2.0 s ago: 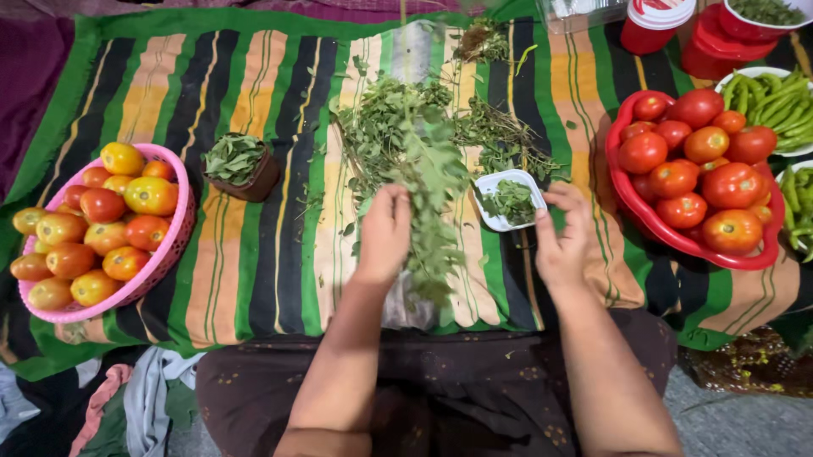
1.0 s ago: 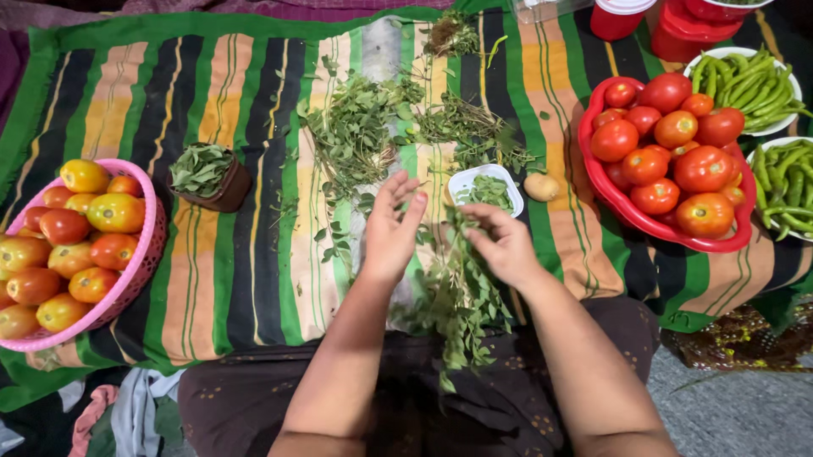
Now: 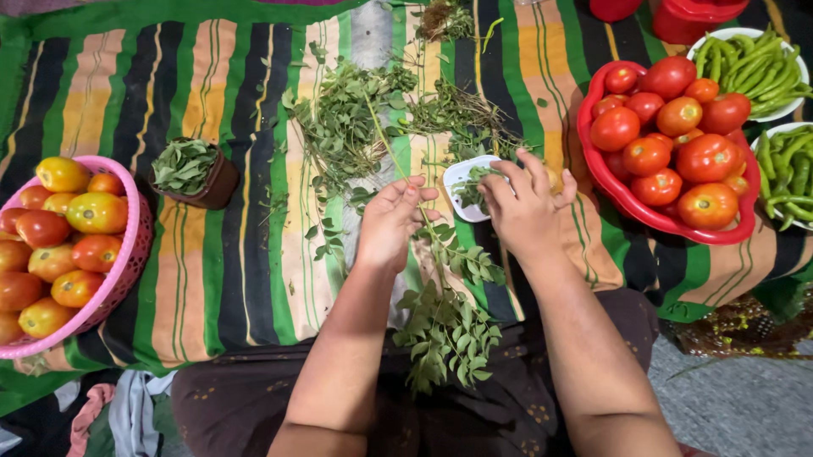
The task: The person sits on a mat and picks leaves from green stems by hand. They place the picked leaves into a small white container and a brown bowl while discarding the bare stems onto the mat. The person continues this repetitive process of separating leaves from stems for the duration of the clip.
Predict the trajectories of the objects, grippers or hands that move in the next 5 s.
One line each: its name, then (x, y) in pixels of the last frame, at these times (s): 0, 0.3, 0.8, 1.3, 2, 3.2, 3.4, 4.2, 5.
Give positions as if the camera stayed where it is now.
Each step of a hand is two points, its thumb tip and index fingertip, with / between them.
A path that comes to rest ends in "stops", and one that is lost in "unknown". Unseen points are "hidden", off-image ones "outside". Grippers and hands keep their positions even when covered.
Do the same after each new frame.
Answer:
long leafy green branch: (434, 260) (421, 260) (421, 246) (442, 263) (451, 262) (410, 245) (424, 249) (419, 257) (395, 228)
left hand: (413, 187)/(422, 181) (387, 186)/(393, 179) (368, 184)/(371, 178) (417, 197)/(426, 193) (428, 204)/(440, 201) (350, 191)/(356, 189) (368, 188)/(375, 187) (401, 192)/(416, 197) (350, 191)/(359, 190)
right hand: (484, 184)/(488, 183) (464, 211)/(464, 207) (490, 202)/(473, 184) (443, 242)/(430, 227) (442, 221)/(445, 221) (462, 196)/(455, 180) (429, 227)/(420, 219) (435, 224)/(443, 229) (477, 180)/(476, 164)

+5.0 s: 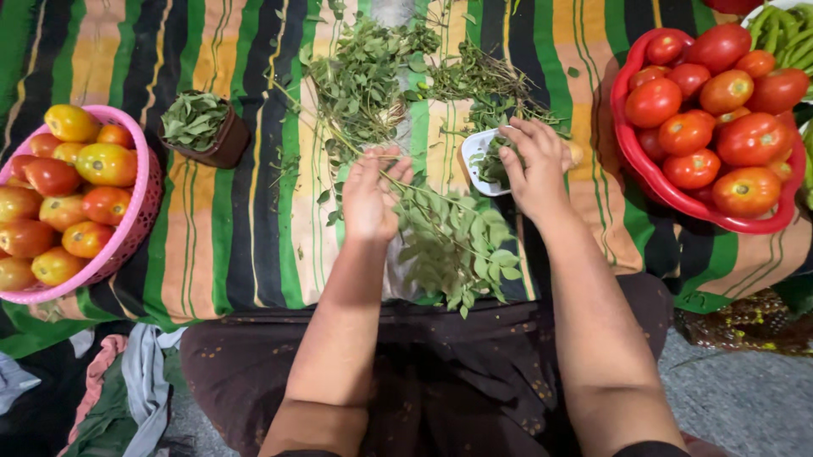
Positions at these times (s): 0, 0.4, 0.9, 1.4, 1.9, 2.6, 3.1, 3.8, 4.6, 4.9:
long leafy green branch: (413, 197) (437, 201) (432, 195) (356, 180) (401, 178) (438, 183) (426, 185) (390, 179) (416, 181) (444, 186)
left hand: (369, 155)/(378, 154) (419, 162)/(427, 163) (420, 176)/(428, 172) (310, 159)/(315, 156) (391, 167)/(391, 171) (446, 174)/(440, 174) (421, 162)/(417, 169) (381, 158)/(373, 169) (416, 162)/(407, 171) (445, 179)/(456, 177)
right hand: (504, 150)/(504, 134) (450, 210)/(457, 196) (453, 206)/(452, 200) (529, 158)/(529, 154) (514, 138)/(509, 123) (459, 205)/(462, 186) (477, 200)/(474, 196) (502, 145)/(498, 135) (455, 215)/(455, 202) (474, 191)/(470, 190)

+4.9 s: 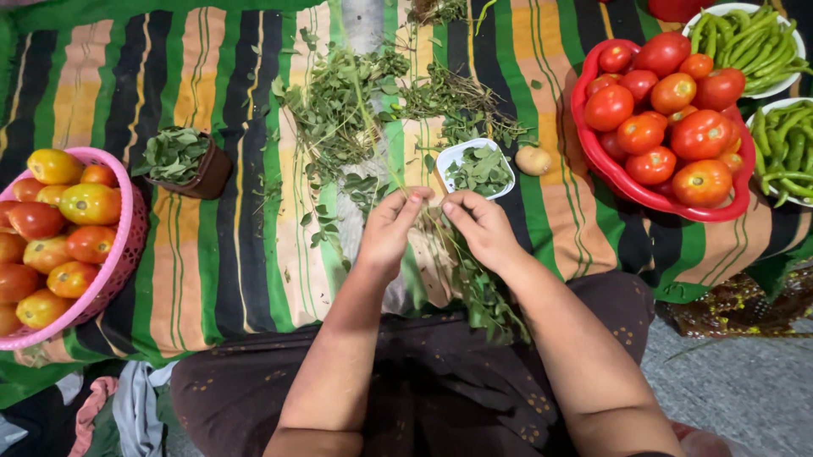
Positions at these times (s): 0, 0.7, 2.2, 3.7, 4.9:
long leafy green branch: (417, 203) (379, 200) (365, 195) (351, 179) (374, 180)
left hand: (417, 197)/(428, 194) (372, 182)/(382, 182) (360, 187)/(371, 183) (364, 186)/(369, 184) (385, 189)/(395, 183)
right hand: (446, 206)/(442, 206) (445, 220)/(444, 206) (455, 208)/(447, 191) (461, 217)/(460, 213) (431, 233)/(431, 227)

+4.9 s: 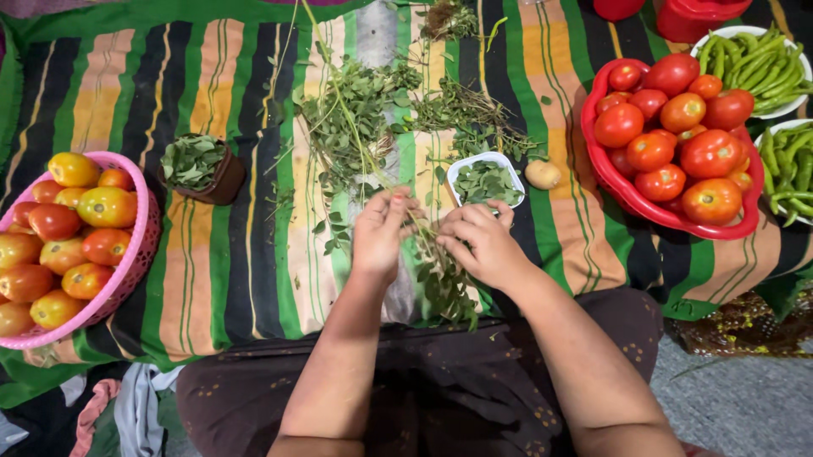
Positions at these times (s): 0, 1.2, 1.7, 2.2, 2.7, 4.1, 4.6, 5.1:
long leafy green branch: (387, 188) (342, 189) (374, 196) (286, 192) (315, 185) (301, 185) (233, 196) (264, 183)
left hand: (398, 198)/(407, 192) (352, 193)/(359, 184) (399, 200)/(406, 193) (286, 185)/(293, 178) (351, 194)/(355, 185) (334, 186)/(338, 181) (234, 185)/(239, 181) (320, 197)/(326, 192)
right hand: (442, 242)/(442, 236) (484, 193)/(482, 171) (445, 237)/(444, 227) (508, 202)/(504, 193) (480, 199)/(486, 180) (465, 237)/(465, 228) (583, 171)/(582, 170) (484, 186)/(489, 166)

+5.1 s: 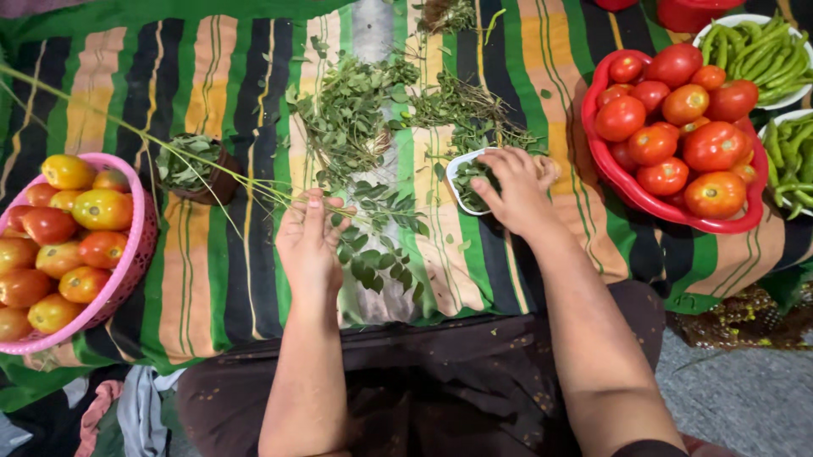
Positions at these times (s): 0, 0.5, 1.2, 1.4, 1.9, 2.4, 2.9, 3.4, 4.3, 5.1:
long leafy green branch: (254, 185) (303, 177) (259, 190) (267, 186) (330, 190) (335, 182) (248, 198) (284, 162) (578, 213) outside
left hand: (313, 198)/(319, 192) (366, 199)/(371, 191) (298, 190)/(303, 185) (335, 196)/(337, 188) (405, 210)/(413, 188) (413, 208)/(423, 196) (233, 195)/(237, 184) (313, 202)/(324, 187) (434, 228)/(436, 196) (509, 226)/(509, 183)
right hand: (479, 182)/(483, 161) (449, 246)/(441, 224) (498, 181)/(500, 172) (493, 187)/(495, 171) (429, 241)/(435, 209) (443, 231)/(447, 219) (495, 202)/(494, 198) (487, 171)/(483, 151) (586, 202)/(569, 187) outside

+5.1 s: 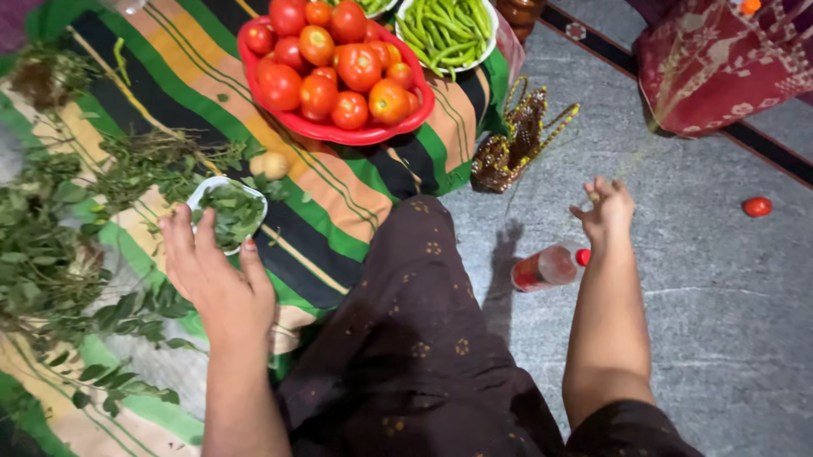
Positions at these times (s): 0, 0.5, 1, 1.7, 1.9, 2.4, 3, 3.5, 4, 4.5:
small white square container: (229, 215) (229, 215) (229, 215) (229, 215) (245, 223) (242, 221) (223, 268) (233, 271) (235, 278) (239, 275)
small potato: (269, 165) (269, 165) (269, 165) (269, 165) (272, 174) (253, 159) (245, 160) stops
left hand: (248, 244)/(205, 212) (231, 256)/(189, 226) (72, 380)/(13, 378) (256, 272)/(181, 247) (276, 260)/(184, 232) (263, 259)/(212, 244) (245, 310)/(197, 303) (251, 316)/(207, 303) stops
right hand: (601, 181)/(614, 174) (608, 195)/(627, 188) (333, 175)/(333, 148) (315, 192)/(310, 180) (298, 237)/(287, 183) (292, 236)/(263, 173) (283, 209)/(271, 198) (316, 208)/(306, 210) (211, 296)/(190, 297) (226, 203)/(204, 180)

